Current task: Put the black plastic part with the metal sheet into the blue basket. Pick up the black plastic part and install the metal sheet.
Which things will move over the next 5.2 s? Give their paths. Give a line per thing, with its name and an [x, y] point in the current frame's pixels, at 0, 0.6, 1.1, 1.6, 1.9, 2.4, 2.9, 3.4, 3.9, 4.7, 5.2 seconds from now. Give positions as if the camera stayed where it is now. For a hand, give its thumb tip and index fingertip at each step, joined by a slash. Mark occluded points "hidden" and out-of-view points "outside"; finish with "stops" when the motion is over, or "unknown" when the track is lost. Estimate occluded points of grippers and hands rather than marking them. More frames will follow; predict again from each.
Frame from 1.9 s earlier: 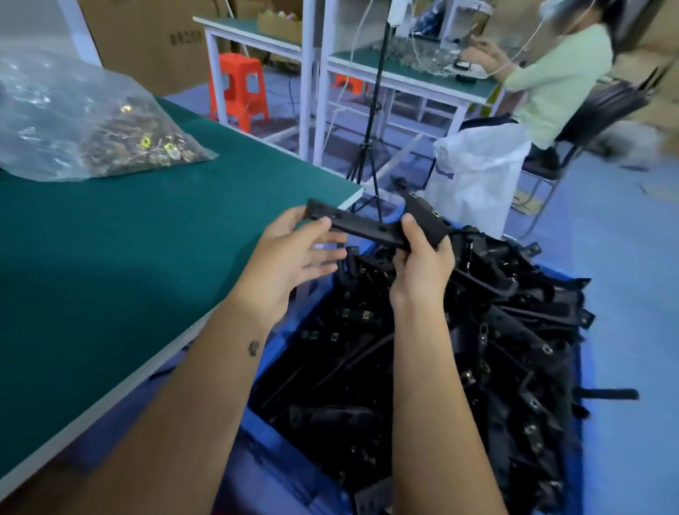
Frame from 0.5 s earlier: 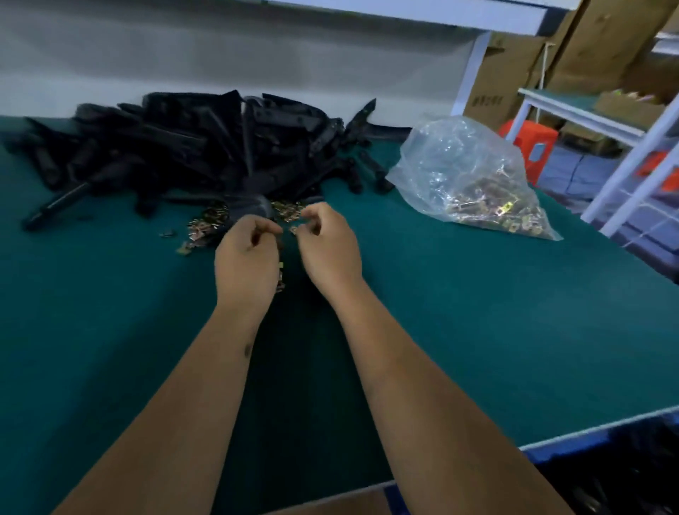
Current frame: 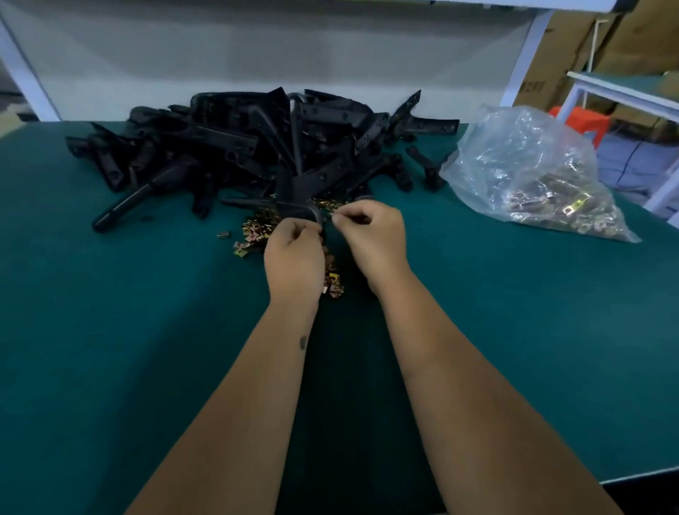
black angled plastic part: [286, 208] [279, 180] [236, 182] [232, 177] [243, 180] [262, 188] [270, 197] [277, 195] [281, 195] [286, 187] [280, 189]
small brass metal clip: hidden hidden hidden hidden [351, 231] [337, 201] [320, 194] [329, 188] [334, 189] [342, 196] [335, 193]
left hand: [304, 234]/[319, 229] [286, 193]/[278, 181] [244, 197]/[258, 192] [273, 198]/[262, 186] [277, 200]/[267, 202] [300, 208]/[292, 206] [308, 208]/[309, 205] [322, 216]/[321, 206] [329, 220]/[320, 206] [344, 230]/[327, 197] [340, 225]/[321, 196]
right hand: [336, 215]/[331, 211] [322, 213]/[292, 192] [317, 222]/[292, 220] [354, 227]/[353, 223] [352, 230]/[347, 225] [339, 207]/[331, 191] [319, 198]/[317, 196] [333, 193]/[329, 195] [335, 192]/[332, 196] [315, 192]/[322, 209] [316, 188]/[318, 194]

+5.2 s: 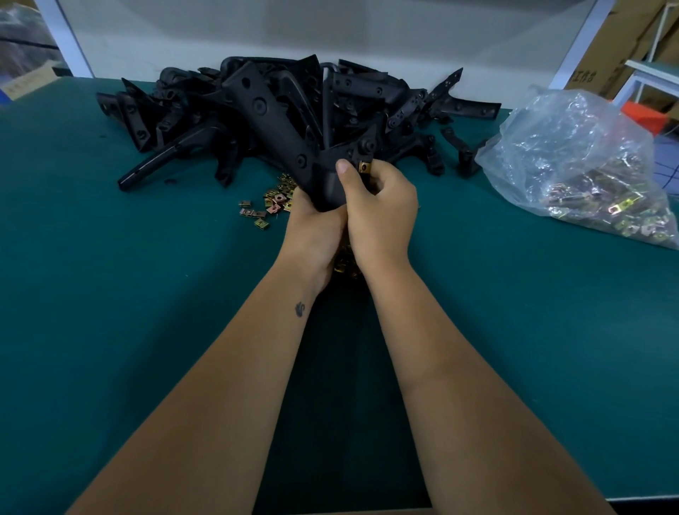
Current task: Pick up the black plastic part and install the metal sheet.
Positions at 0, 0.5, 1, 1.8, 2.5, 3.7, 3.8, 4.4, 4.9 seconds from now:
black angled plastic part: [308, 159] [161, 180] [200, 177] [265, 167] [278, 164] [283, 156] [284, 157] [293, 158] [298, 159]
small brass metal clip: [364, 168] [168, 134] [226, 139] [302, 147] [313, 143] [319, 141] [321, 142] [336, 143] [341, 147]
left hand: [366, 203]/[349, 170] [213, 152]/[213, 151] [257, 165]/[254, 167] [313, 178]/[312, 176] [318, 171]/[322, 177] [312, 184]/[328, 180] [314, 184]/[330, 181] [335, 188]/[327, 178] [336, 190]/[327, 182]
right hand: [345, 161]/[346, 168] [281, 219]/[281, 183] [316, 220]/[305, 209] [340, 188]/[340, 171] [333, 182]/[335, 171] [329, 183]/[331, 177] [331, 183]/[334, 174] [342, 180]/[349, 170] [341, 183]/[357, 178]

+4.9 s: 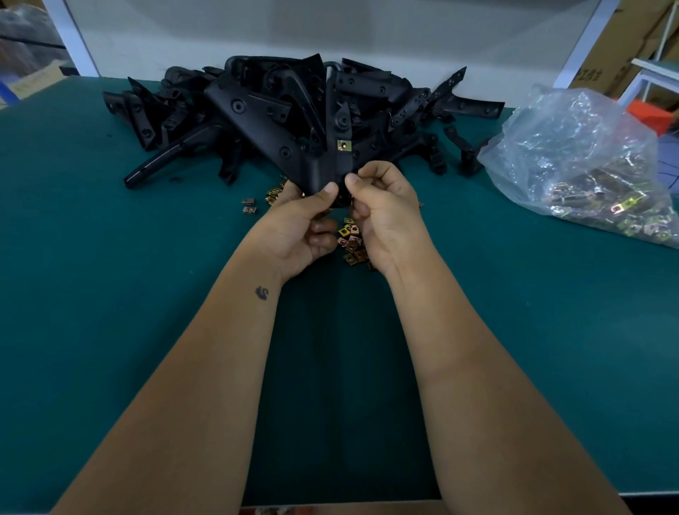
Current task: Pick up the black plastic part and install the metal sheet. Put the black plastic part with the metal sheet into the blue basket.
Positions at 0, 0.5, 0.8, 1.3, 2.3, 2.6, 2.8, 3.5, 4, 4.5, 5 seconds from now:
black angled plastic part: [301, 157] [305, 158] [302, 156] [296, 154] [289, 159] [299, 158] [300, 160] [336, 168] [624, 235] outside outside
small brass metal clip: [344, 145] [349, 147] [348, 146] [340, 141] [333, 134] [354, 149] [353, 150] [376, 139] outside outside outside
small brass metal clip: hidden hidden hidden hidden [345, 171] [355, 172] [363, 172] [391, 175] outside outside outside
left hand: [338, 188]/[330, 180] [340, 188]/[336, 180] [342, 185]/[337, 175] [332, 185]/[330, 176] [332, 185]/[335, 166] [338, 197]/[345, 166] [339, 198]/[343, 168] [340, 180]/[334, 186] [586, 217]/[566, 217] outside outside
right hand: [344, 182]/[359, 176] [345, 183]/[370, 186] [345, 184]/[370, 188] [343, 174]/[354, 169] [324, 169]/[341, 193] [337, 161]/[350, 155] [343, 161]/[351, 153] [366, 184]/[375, 180] [664, 253]/outside outside outside

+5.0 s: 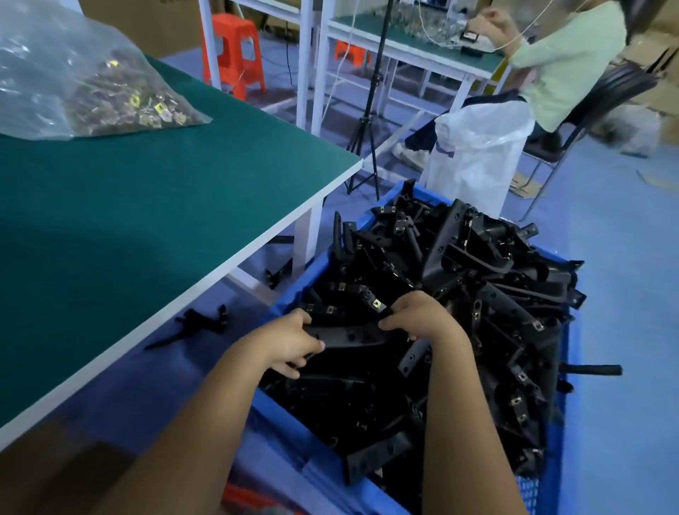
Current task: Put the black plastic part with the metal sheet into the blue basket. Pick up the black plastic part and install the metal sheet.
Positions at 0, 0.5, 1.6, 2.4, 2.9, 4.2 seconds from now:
left hand: [323, 342]/[311, 319] [283, 192]/[295, 211] outside outside outside outside
right hand: [381, 325]/[392, 328] [296, 179]/[285, 197] outside outside outside outside

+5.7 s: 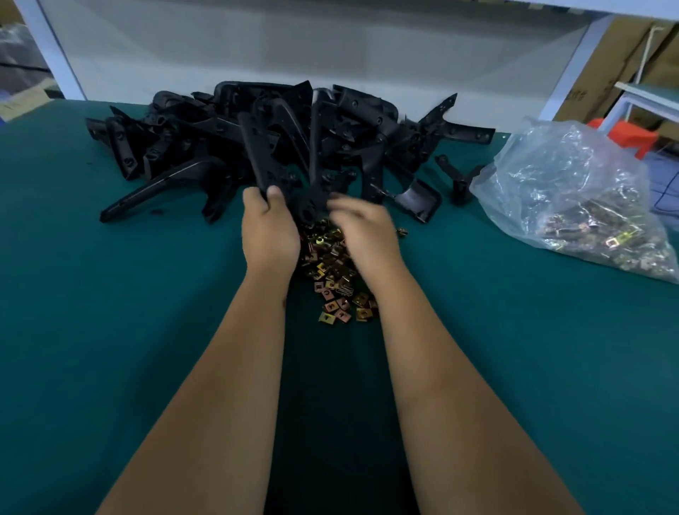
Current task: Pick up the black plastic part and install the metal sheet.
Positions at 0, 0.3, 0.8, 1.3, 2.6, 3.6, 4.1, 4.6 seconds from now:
black angled plastic part: [276, 178] [246, 181] [248, 182] [255, 172] [296, 183] [309, 178] [316, 176] [307, 179]
small brass metal clip: hidden hidden hidden [343, 228] [355, 193] [361, 192] [357, 192] [352, 186]
left hand: [267, 186]/[276, 203] [241, 198]/[257, 209] [247, 196]/[257, 210] [263, 190]/[263, 193] [331, 190]/[313, 187] [348, 199]/[326, 181] [354, 206]/[332, 184] [342, 194]/[324, 182]
right hand: [333, 212]/[318, 200] [382, 214]/[374, 224] [352, 246]/[329, 220] [342, 229]/[337, 232] [359, 196]/[362, 194] [357, 199]/[357, 196] [356, 199]/[356, 202] [372, 192]/[362, 199]

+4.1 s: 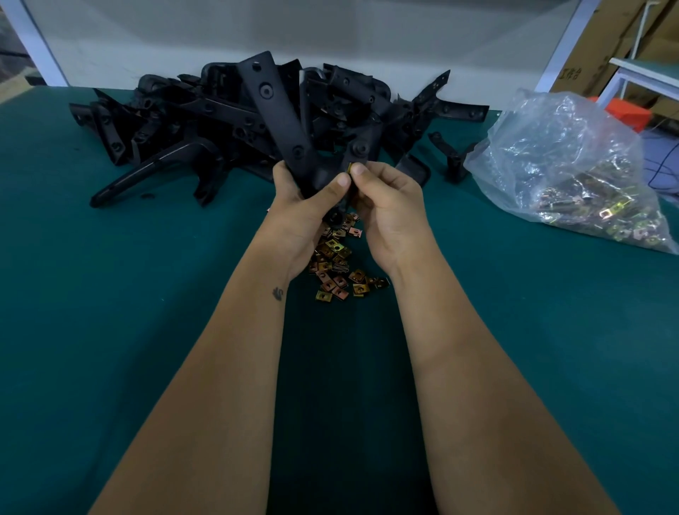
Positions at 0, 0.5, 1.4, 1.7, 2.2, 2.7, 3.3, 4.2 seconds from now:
black angled plastic part: [308, 152] [299, 155] [284, 158] [281, 159] [281, 156] [285, 154] [294, 152] [289, 150]
small brass metal clip: [350, 167] [345, 161] [325, 148] [321, 141] [320, 138] [327, 139] [340, 141] [334, 135]
small brass metal clip: hidden hidden hidden [358, 173] [343, 173] [340, 177] [346, 179] [344, 172]
left hand: [347, 181]/[325, 160] [335, 169]/[317, 158] [315, 175]/[300, 165] [316, 188]/[301, 167] [319, 184]/[308, 158] [323, 187]/[311, 157] [337, 189]/[317, 151] [327, 194]/[300, 151]
right hand: [349, 175]/[349, 177] [366, 167]/[355, 174] [356, 191]/[358, 176] [360, 174]/[358, 162] [346, 180]/[347, 170] [338, 183]/[343, 177] [347, 179]/[348, 178] [324, 172]/[327, 185]

